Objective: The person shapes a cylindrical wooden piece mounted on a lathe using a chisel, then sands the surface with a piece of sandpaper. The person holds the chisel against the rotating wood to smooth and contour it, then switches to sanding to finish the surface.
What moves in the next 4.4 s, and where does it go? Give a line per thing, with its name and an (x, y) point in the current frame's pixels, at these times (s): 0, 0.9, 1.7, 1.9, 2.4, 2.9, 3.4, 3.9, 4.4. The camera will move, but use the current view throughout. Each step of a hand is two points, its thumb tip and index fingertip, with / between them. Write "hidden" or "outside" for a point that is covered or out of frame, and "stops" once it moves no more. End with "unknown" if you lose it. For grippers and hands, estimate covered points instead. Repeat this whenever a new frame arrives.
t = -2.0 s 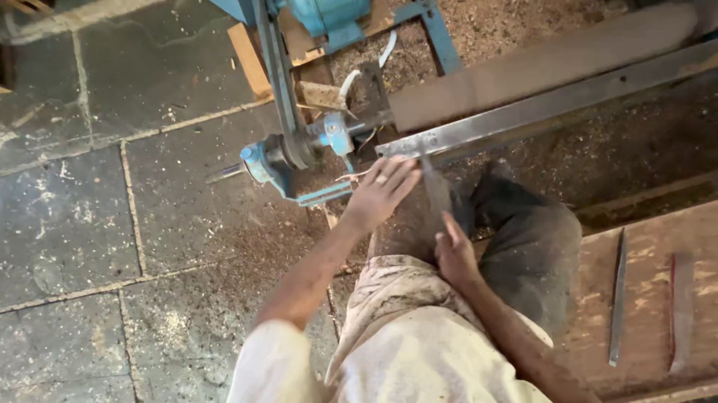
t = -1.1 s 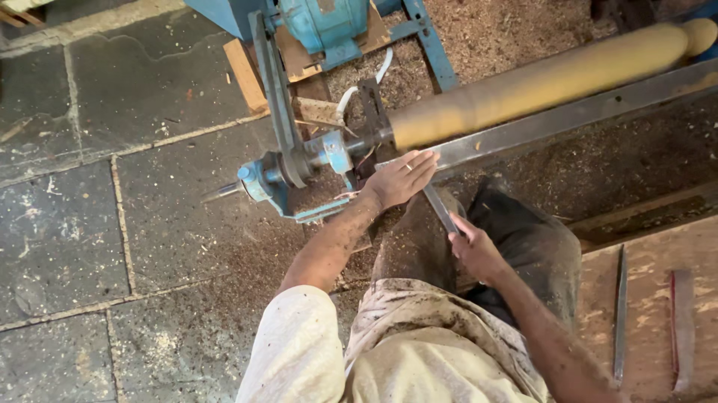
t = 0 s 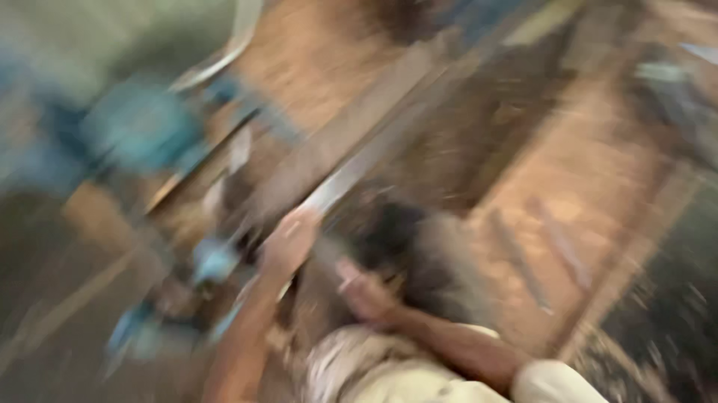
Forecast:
left hand: (312, 233)/(317, 218) (303, 245)/(306, 226) (295, 240)/(292, 218) (295, 238)/(294, 216) (305, 230)/(312, 205) (308, 229)/(315, 204) (305, 228)/(307, 205) (305, 228)/(310, 203) (306, 232)/(306, 208)
right hand: (345, 287)/(341, 264) (347, 286)/(340, 268) (354, 264)/(342, 247) (355, 265)/(342, 246) (340, 281)/(338, 258) (353, 275)/(344, 254) (361, 262)/(350, 243) (349, 273)/(342, 253) (352, 274)/(345, 252)

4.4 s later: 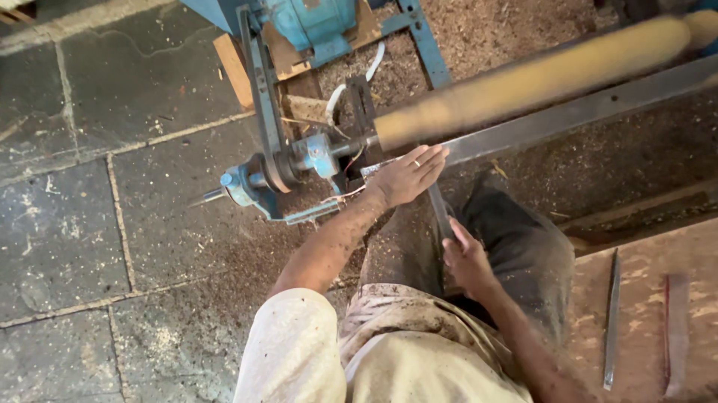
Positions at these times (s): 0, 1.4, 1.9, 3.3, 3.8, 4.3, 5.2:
flat steel chisel: (438, 201) (431, 206) (427, 208) (427, 208) (436, 205) (424, 208) (433, 206)
right hand: (444, 244)/(447, 220) (428, 249)/(433, 226) (434, 250)/(433, 226) (429, 249)/(431, 224) (450, 242)/(447, 219) (420, 247)/(422, 225) (433, 243)/(433, 219)

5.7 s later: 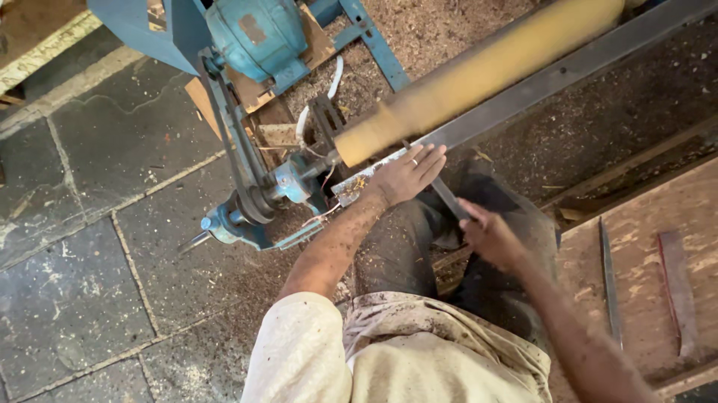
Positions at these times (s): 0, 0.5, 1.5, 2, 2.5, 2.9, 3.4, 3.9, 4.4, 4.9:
flat steel chisel: (443, 191) (432, 199) (435, 200) (426, 200) (465, 179) (430, 203) (435, 197) (436, 191) stops
left hand: (424, 176)/(442, 155) (423, 178)/(443, 160) (419, 182)/(433, 161) (414, 182)/(430, 161) (412, 249)/(435, 238) (400, 213)/(427, 196) (421, 183)/(437, 164) (421, 178)/(438, 157) stops
right hand: (461, 223)/(454, 201) (435, 237)/(433, 214) (447, 233)/(442, 209) (432, 235)/(430, 212) (453, 237)/(455, 215) (438, 253)/(438, 228) (439, 241)/(440, 215) (442, 236)/(441, 209) (445, 234)/(443, 209) (452, 230)/(449, 206)

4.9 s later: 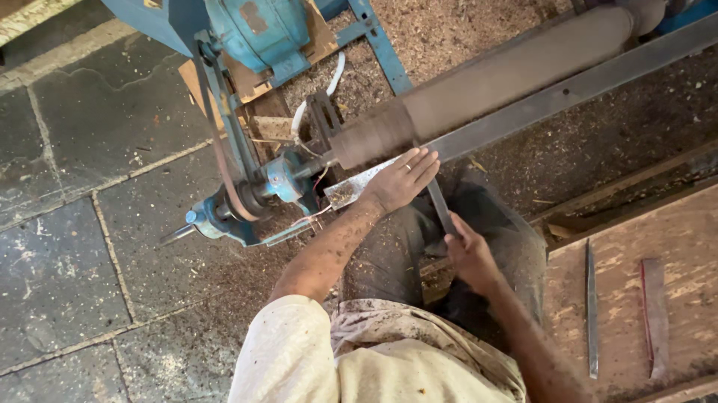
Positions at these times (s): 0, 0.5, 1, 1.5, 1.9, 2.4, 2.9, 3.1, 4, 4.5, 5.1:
flat steel chisel: (436, 196) (437, 197) (433, 202) (430, 205) (360, 213) (420, 182) (434, 194) (436, 192) (440, 190) (433, 196) (448, 184)
left hand: (420, 183)/(435, 161) (420, 184)/(434, 161) (420, 183)/(434, 161) (404, 191)/(418, 169) (409, 256)/(407, 222) (430, 207)/(438, 193) (417, 182)/(439, 161) (419, 180)/(438, 157) (424, 177)/(435, 154) stops
right hand: (445, 239)/(443, 214) (445, 239)/(444, 215) (435, 242)/(435, 217) (452, 236)/(448, 212) (411, 250)/(406, 229) (440, 239)/(439, 233) (442, 231)/(439, 215) (440, 228)/(441, 205) (454, 225)/(451, 204) (435, 229)/(436, 208) (471, 214)/(461, 193)

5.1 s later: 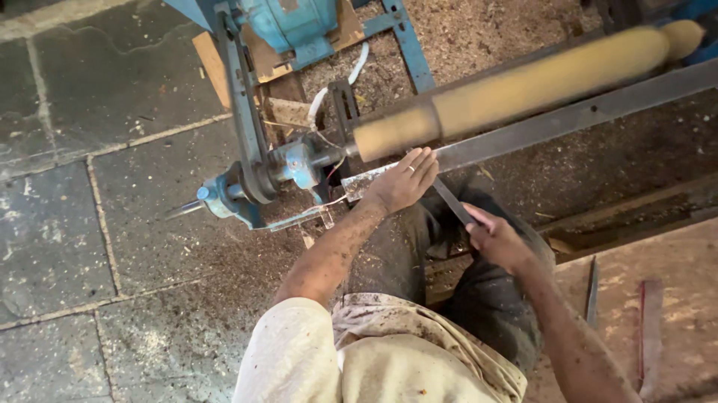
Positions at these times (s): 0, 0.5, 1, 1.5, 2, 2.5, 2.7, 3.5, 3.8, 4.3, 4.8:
flat steel chisel: (447, 196) (432, 201) (415, 210) (357, 221) (342, 226) (334, 218) (352, 225) (378, 210) (383, 209) (363, 223) (379, 217)
left hand: (424, 182)/(434, 161) (420, 184)/(437, 160) (397, 195)/(407, 173) (335, 204)/(343, 183) (333, 200)/(344, 181) (316, 209)/(317, 187) (332, 199)/(334, 178) (358, 195)/(367, 173) (358, 196)/(360, 172) (354, 201)/(362, 183) (359, 203)/(366, 182)
right hand: (466, 229)/(458, 206) (433, 239)/(434, 217) (426, 250)/(425, 226) (373, 251)/(370, 231) (343, 254)/(350, 234) (358, 249)/(353, 228) (371, 252)/(367, 234) (391, 247)/(392, 225) (403, 239)/(401, 217) (367, 255)/(370, 235) (397, 253)/(398, 229)

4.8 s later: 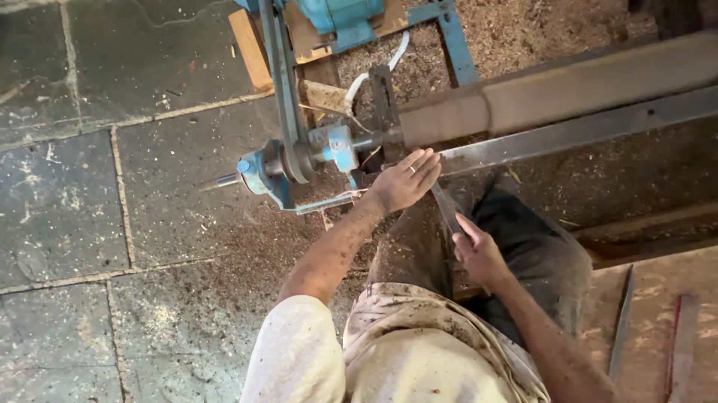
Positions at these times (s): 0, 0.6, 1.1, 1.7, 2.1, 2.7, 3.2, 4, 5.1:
left hand: (425, 185)/(436, 165) (430, 184)/(439, 166) (385, 221)/(383, 201) (430, 180)/(449, 166) (432, 178)/(445, 165) (427, 180)/(443, 163) (429, 175)/(438, 159) stops
right hand: (455, 239)/(455, 217) (473, 230)/(467, 210) (455, 236)/(454, 215) (448, 243)/(453, 219) (454, 242)/(457, 219) (449, 240)/(452, 217) (439, 239)/(445, 216) (445, 235)/(448, 210) (446, 238)/(449, 216)

